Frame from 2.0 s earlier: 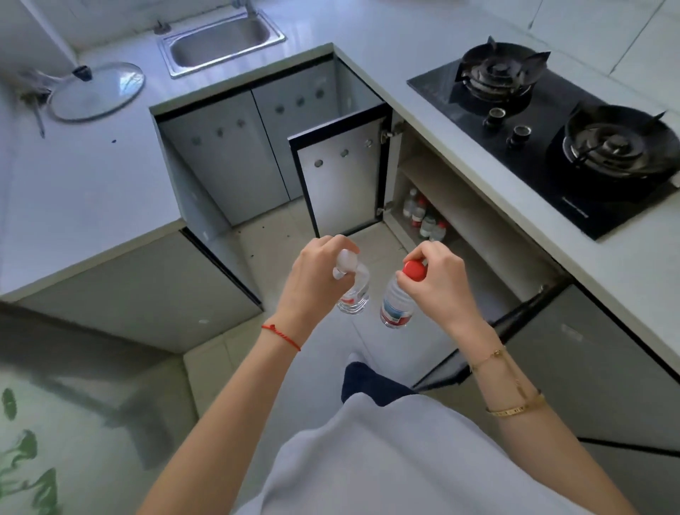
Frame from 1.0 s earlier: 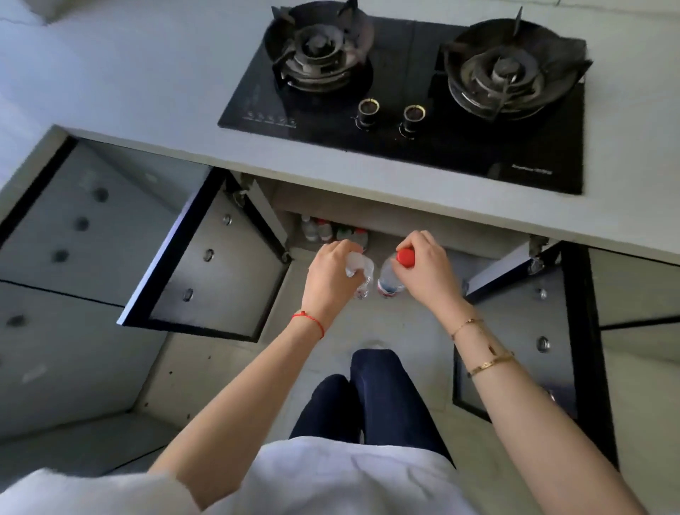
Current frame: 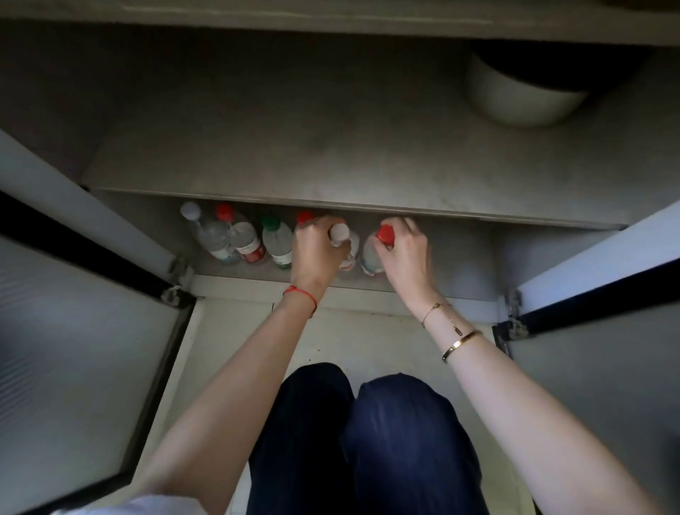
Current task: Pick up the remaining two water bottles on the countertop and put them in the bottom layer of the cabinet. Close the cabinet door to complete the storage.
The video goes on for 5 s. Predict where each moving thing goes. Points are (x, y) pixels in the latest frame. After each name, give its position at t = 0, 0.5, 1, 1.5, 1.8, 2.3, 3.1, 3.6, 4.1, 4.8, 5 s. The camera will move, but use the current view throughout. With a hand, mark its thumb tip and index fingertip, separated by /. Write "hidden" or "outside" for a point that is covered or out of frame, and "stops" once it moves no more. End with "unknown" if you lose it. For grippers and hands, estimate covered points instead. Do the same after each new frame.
gray left-hinged cabinet door: (72, 361) (72, 361) (72, 361) (72, 361) (72, 361) (72, 361) (72, 361) (72, 361) (72, 361) outside outside
left hand: (341, 246)/(342, 230) (354, 239)/(355, 227) (356, 240)/(353, 224) (343, 254)/(338, 228) (296, 275)/(292, 246) (236, 305)/(226, 272) outside unknown
right hand: (374, 239)/(384, 229) (372, 234)/(383, 227) (370, 240)/(384, 228) (383, 253)/(393, 235) (375, 267)/(387, 237) (352, 290)/(364, 255) (203, 241)/(227, 150) unknown

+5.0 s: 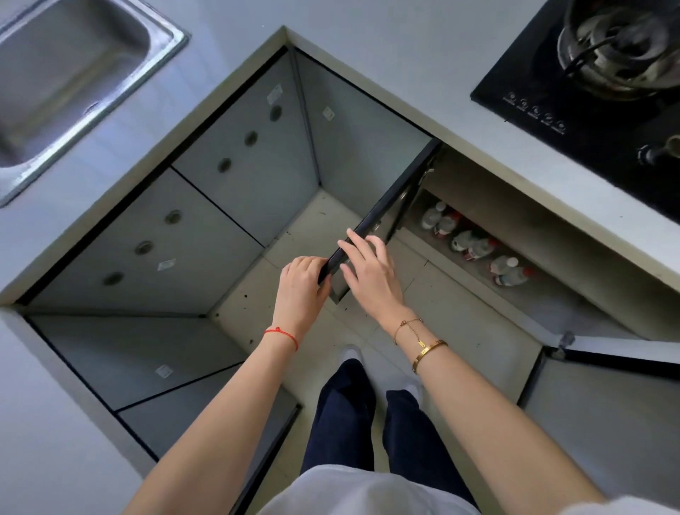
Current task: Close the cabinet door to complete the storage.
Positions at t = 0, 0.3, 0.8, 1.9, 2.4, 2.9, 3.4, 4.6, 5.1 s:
gray left-hinged cabinet door: (377, 221) (390, 229) (430, 230) (452, 223) stops
gray right-hinged cabinet door: (611, 425) (611, 425) (611, 425) (611, 425) (611, 425) (611, 425) (611, 425) (591, 505) (568, 497)
left hand: (324, 278)/(326, 269) (350, 301)/(359, 289) (470, 303)/(487, 277) (547, 263)/(567, 246) (552, 263)/(568, 240) (585, 319)/(613, 304) (615, 383)/(655, 375) outside outside
right hand: (346, 264)/(345, 244) (370, 290)/(374, 265) (504, 314)/(516, 282) (591, 278)/(613, 270) (592, 271)/(620, 264) (622, 330)/(660, 331) (649, 403)/outside outside outside

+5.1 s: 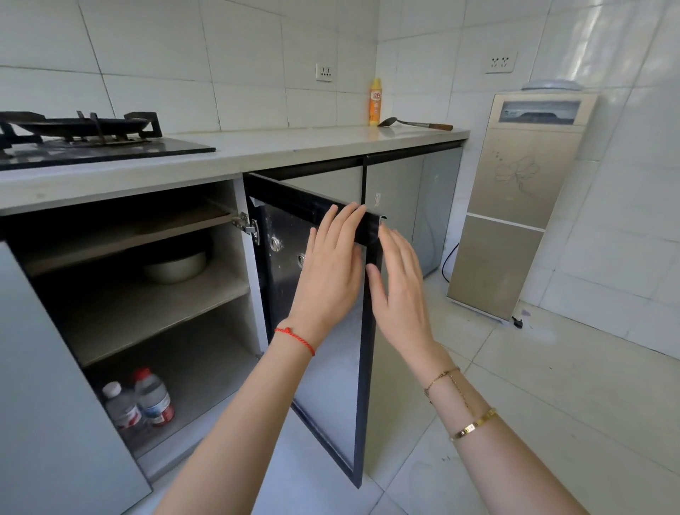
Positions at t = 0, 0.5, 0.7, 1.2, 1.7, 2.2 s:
gray right-hinged cabinet door: (319, 345) (229, 387) (178, 401) (130, 331) (130, 297) (136, 288)
left hand: (351, 248)/(361, 208) (256, 300)/(238, 251) (207, 320)/(183, 273) (83, 314)/(38, 273) (37, 312)/outside (23, 298)/outside
right hand: (373, 262)/(382, 226) (271, 289)/(259, 247) (212, 300)/(199, 254) (94, 298)/(75, 250) (58, 283)/(36, 237) (46, 268)/(22, 225)

